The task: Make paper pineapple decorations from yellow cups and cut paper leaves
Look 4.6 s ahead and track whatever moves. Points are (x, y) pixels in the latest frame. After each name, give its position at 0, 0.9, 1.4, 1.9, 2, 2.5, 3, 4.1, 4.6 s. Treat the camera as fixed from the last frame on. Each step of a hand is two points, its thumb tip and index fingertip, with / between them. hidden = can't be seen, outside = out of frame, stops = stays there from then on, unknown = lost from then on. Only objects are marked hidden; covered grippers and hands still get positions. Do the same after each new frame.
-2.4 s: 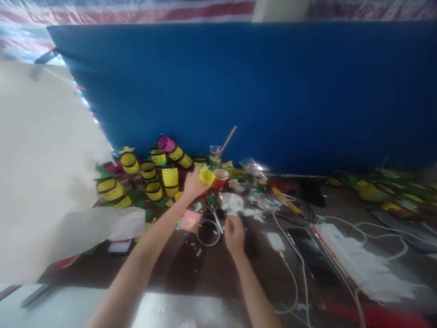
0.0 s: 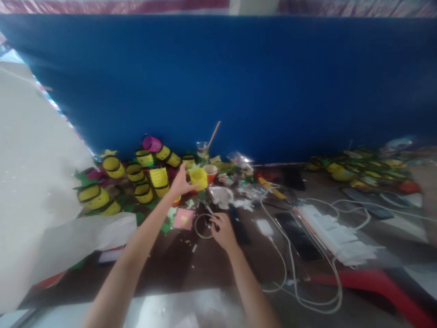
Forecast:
yellow pineapple cup with pale green leaves: (201, 186) (195, 178) stops
right hand: (214, 224)/(207, 221) (213, 223)/(208, 222) (216, 221)/(212, 214) (242, 203)/(224, 201) (233, 200)/(225, 200) (224, 190)/(225, 187) (228, 188)/(229, 188) (233, 189)/(232, 184) (189, 211)/(188, 213)

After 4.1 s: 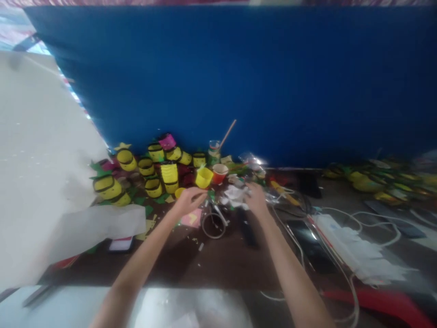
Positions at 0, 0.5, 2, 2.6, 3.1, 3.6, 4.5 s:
left hand: (207, 195)/(211, 194) (180, 213)/(186, 215) (186, 209)/(190, 210) (188, 211)/(192, 210) stops
right hand: (245, 191)/(243, 185) (197, 209)/(196, 211) (190, 207)/(188, 207) (190, 209)/(186, 206) (191, 209)/(185, 206) (193, 209)/(190, 208) (191, 207)/(192, 209)

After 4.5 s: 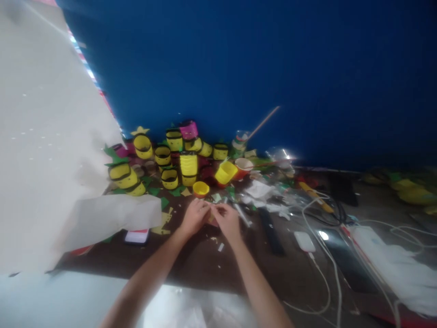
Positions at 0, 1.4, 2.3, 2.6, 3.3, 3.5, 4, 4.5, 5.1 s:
yellow pineapple cup with pale green leaves: (226, 172) (226, 172) (226, 172) (226, 172) (226, 172) (225, 172) (230, 173) (232, 184) (230, 186)
left hand: (211, 210)/(213, 208) (210, 207)/(212, 208) (210, 207)/(210, 208) (209, 206)/(210, 207) (208, 204)/(208, 206) (207, 205)/(208, 206) (204, 198)/(204, 201) (225, 187)/(224, 188) (224, 187)/(224, 188)
right hand: (213, 207)/(213, 209) (213, 207)/(212, 208) (223, 204)/(222, 204) (252, 187)/(251, 186) (230, 162)/(220, 157) (228, 162)/(219, 163) (235, 161)/(230, 159) (233, 169)/(228, 167) (230, 172)/(227, 171)

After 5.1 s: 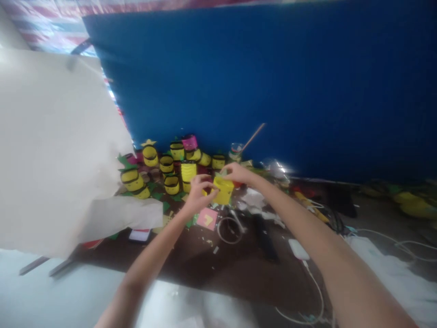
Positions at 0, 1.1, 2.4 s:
left hand: (216, 191)/(216, 192) (215, 192)/(215, 193) (202, 188)/(201, 185)

